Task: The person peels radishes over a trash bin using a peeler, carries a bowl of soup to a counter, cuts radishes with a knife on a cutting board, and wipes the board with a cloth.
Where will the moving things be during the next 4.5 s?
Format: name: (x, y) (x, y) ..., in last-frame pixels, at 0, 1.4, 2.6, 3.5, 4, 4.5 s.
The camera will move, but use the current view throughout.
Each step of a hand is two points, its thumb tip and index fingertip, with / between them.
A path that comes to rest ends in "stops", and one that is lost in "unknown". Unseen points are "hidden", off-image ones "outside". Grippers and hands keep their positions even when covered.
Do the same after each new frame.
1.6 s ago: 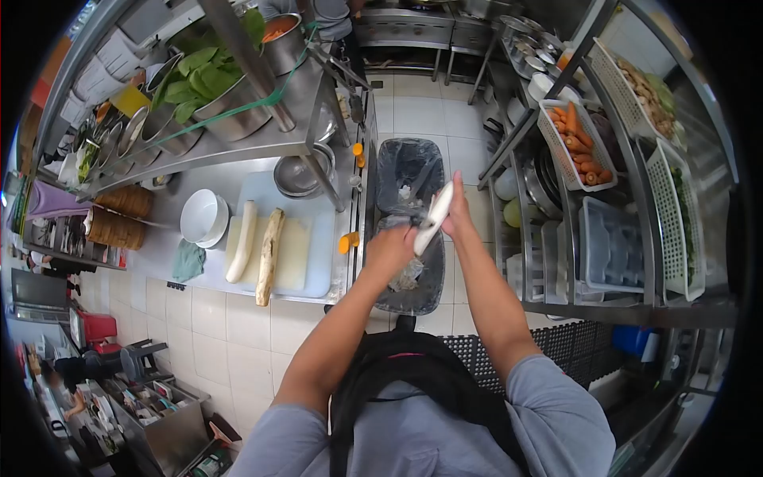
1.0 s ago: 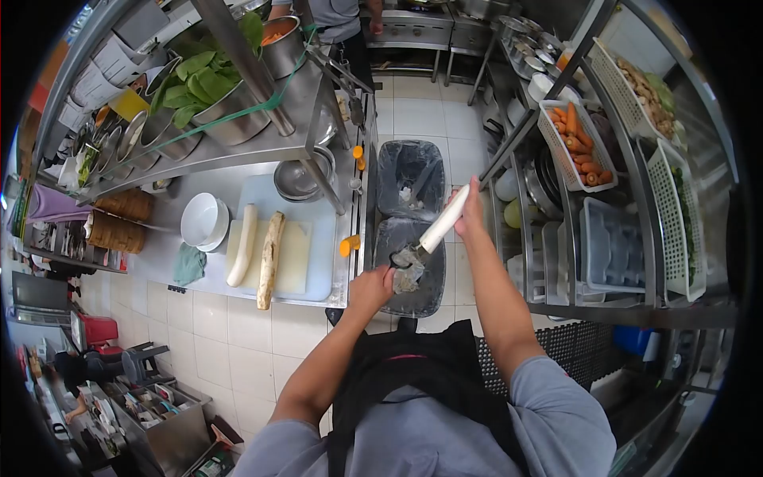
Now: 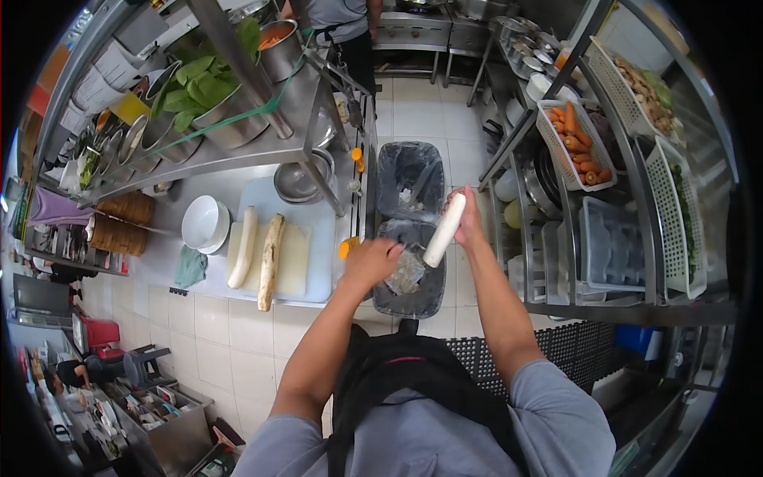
black Y-shaped peeler: (408, 248) (269, 310) (144, 332) (122, 301) hidden hidden
short peeled white radish: (445, 229) (341, 260) hidden hidden hidden hidden
left hand: (398, 250)/(392, 253) (274, 322)/(278, 320) (144, 336)/(150, 336) (131, 341)/(137, 339) unknown
right hand: (467, 185)/(454, 196) (301, 226)/(309, 228) (197, 234)/(203, 223) (126, 310)/(129, 310) unknown

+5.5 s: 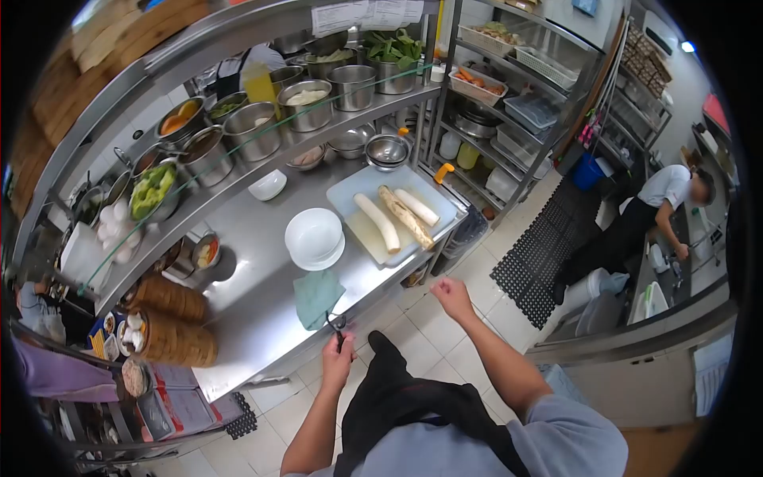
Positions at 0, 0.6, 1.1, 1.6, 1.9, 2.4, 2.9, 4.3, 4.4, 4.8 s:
black Y-shaped peeler: (337, 327) (371, 225) (427, 170) (468, 139) (335, 172) (300, 182) (299, 186) (316, 247) (402, 178) (473, 120)
long blemished white radish: (405, 217) (397, 196) (477, 152) (494, 152) (503, 173) (505, 201) (493, 188) (482, 150) (484, 146) (486, 142)
steel bowl of pale pink meat: (305, 156) hidden hidden hidden hidden (299, 182) (320, 182) (275, 281) stops
left hand: (351, 337)/(353, 338) (383, 232)/(386, 237) (434, 176)/(428, 178) (472, 139)/(464, 139) (347, 174)/(349, 182) (305, 177)/(302, 180) (311, 182)/(310, 184) (337, 246)/(330, 251) (408, 181)/(404, 186) (475, 124)/(469, 127)
right hand: (429, 288)/(433, 293) (408, 222)/(403, 200) (469, 147)/(451, 153) (486, 132)/(475, 148) (499, 156)/(489, 170) (511, 186)/(501, 196) (499, 159)/(489, 172) (481, 128)/(471, 135) (478, 124)/(468, 135) (477, 122)/(466, 138)

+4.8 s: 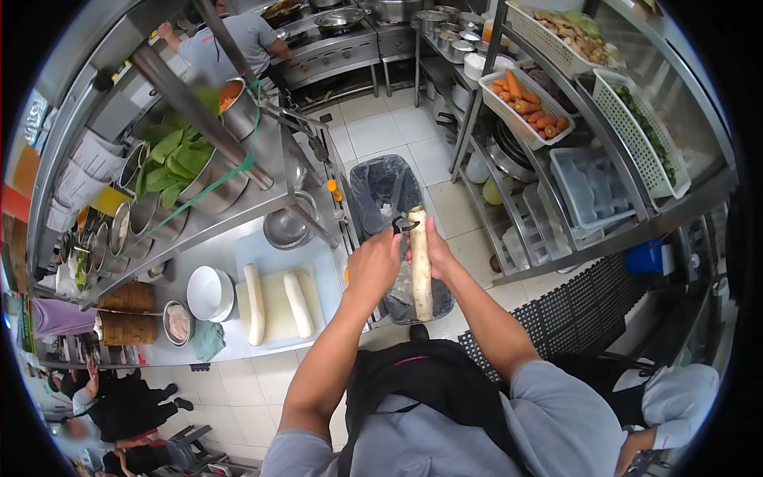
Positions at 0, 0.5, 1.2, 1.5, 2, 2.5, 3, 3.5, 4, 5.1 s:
black Y-shaped peeler: (403, 227) (424, 245) (430, 202) (414, 268) (416, 277) (416, 280) (419, 254) (411, 228) stops
long blemished white radish: (421, 265) (434, 254) (436, 245) (449, 237) (449, 238) (446, 240) (440, 245) (433, 253) (430, 253) (436, 231)
left hand: (398, 239)/(391, 237) (419, 256)/(411, 259) (428, 217)/(421, 221) (414, 276)/(409, 280) (414, 279)/(408, 283) (413, 282)/(408, 285) (419, 247)/(412, 254) (411, 237)/(406, 244) stops
right hand: (434, 215)/(407, 234) (453, 203)/(427, 220) (456, 198)/(431, 212) (470, 195)/(447, 209) (471, 195)/(447, 207) (470, 198)/(445, 210) (465, 199)/(439, 211) (448, 204)/(426, 220) (440, 204)/(420, 219) (457, 182)/(431, 195)

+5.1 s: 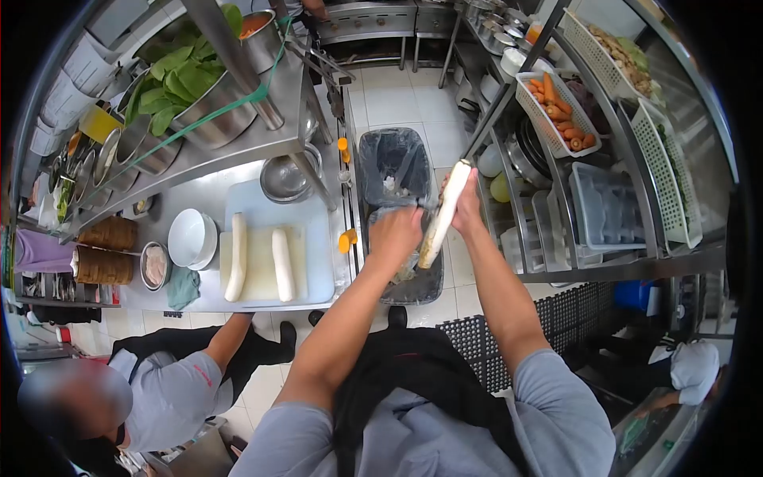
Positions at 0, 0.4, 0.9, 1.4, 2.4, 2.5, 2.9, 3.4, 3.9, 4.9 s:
black Y-shaped peeler: (423, 205) (430, 201) (426, 228) (401, 250) (404, 233) (418, 226) (423, 222) (402, 246) (438, 192) (433, 197)
long blemished white radish: (445, 215) (439, 219) (446, 209) (456, 201) (455, 201) (451, 201) (453, 202) (461, 201) (440, 225) (430, 244)
left hand: (419, 217)/(412, 223) (420, 212)/(414, 219) (417, 234)/(409, 240) (398, 256)/(392, 259) (400, 247)/(393, 250) (407, 239)/(400, 241) (414, 236)/(406, 237) (399, 248)/(392, 248) (427, 201)/(420, 208) (423, 206)/(414, 212)
right hand: (478, 169)/(447, 176) (474, 173)/(444, 179) (481, 167)/(452, 172) (499, 165)/(473, 163) (498, 167)/(470, 163) (497, 168)/(468, 163) (498, 167)/(472, 163) (511, 175)/(487, 169) (477, 176)/(444, 186) (461, 193)/(432, 204)

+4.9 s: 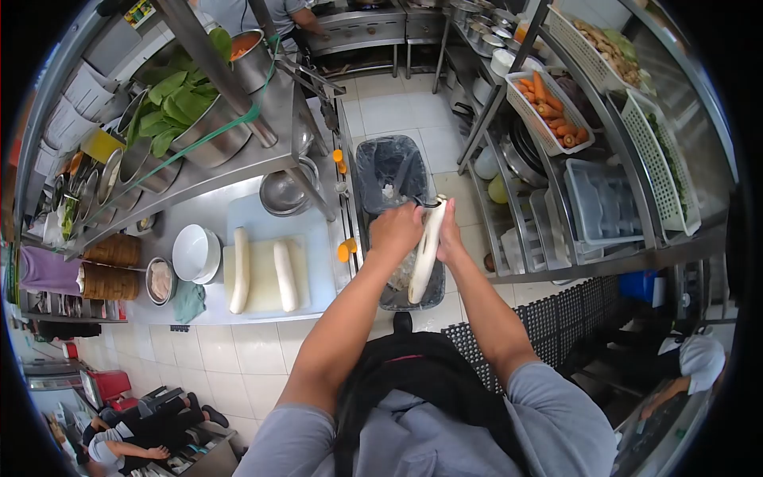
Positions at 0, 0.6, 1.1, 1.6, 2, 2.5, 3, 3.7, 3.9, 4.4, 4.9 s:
black Y-shaped peeler: (427, 203) (418, 242) (419, 236) (414, 211) (426, 180) (401, 257) (425, 179) (411, 239) (397, 258) (398, 255) (430, 195)
long blemished white radish: (427, 249) (436, 240) (438, 223) (443, 214) (431, 232) (439, 210) (427, 230) (444, 205) (453, 205) (459, 215) (429, 244)
left hand: (418, 212)/(410, 218) (413, 239)/(407, 247) (412, 244)/(406, 250) (411, 213)/(404, 217) (419, 189)/(413, 197) (397, 265)/(391, 271) (416, 191)/(410, 199) (404, 249)/(396, 252) (391, 266)/(384, 270) (393, 264)/(384, 267) (422, 205)/(416, 211)
right hand: (455, 197)/(427, 210) (465, 191)/(437, 204) (469, 178)/(442, 184) (484, 166)/(456, 174) (449, 175)/(425, 191) (475, 162)/(449, 174) (449, 170)/(423, 189) (486, 165)/(463, 169) (500, 166)/(479, 169) (502, 176)/(480, 180) (449, 188)/(423, 201)

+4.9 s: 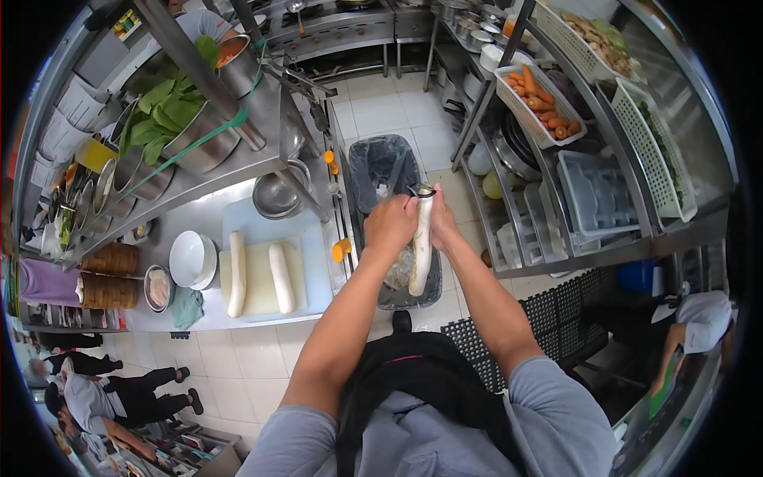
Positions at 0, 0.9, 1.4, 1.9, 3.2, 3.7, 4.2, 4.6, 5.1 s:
black Y-shaped peeler: (421, 192) (402, 251) (418, 223) (424, 189) (396, 257) (411, 242) (420, 229) (421, 231) (407, 209)
long blemished white radish: (422, 241) (432, 226) (423, 236) (432, 232) (457, 206) (456, 209) (457, 205) (462, 202) (450, 219)
left hand: (413, 202)/(408, 209) (398, 252)/(389, 257) (409, 231)/(404, 236) (415, 199)/(409, 205) (397, 265)/(391, 262) (401, 252)/(395, 248) (411, 239)/(402, 240) (410, 242)/(403, 242) (410, 219)/(402, 223)
right hand: (440, 184)/(415, 199) (457, 172)/(437, 183) (454, 178)/(428, 194) (451, 175)/(429, 194) (508, 167)/(483, 175) (508, 171)/(485, 175) (508, 175)/(482, 175) (515, 169)/(487, 168) (479, 167)/(454, 179)

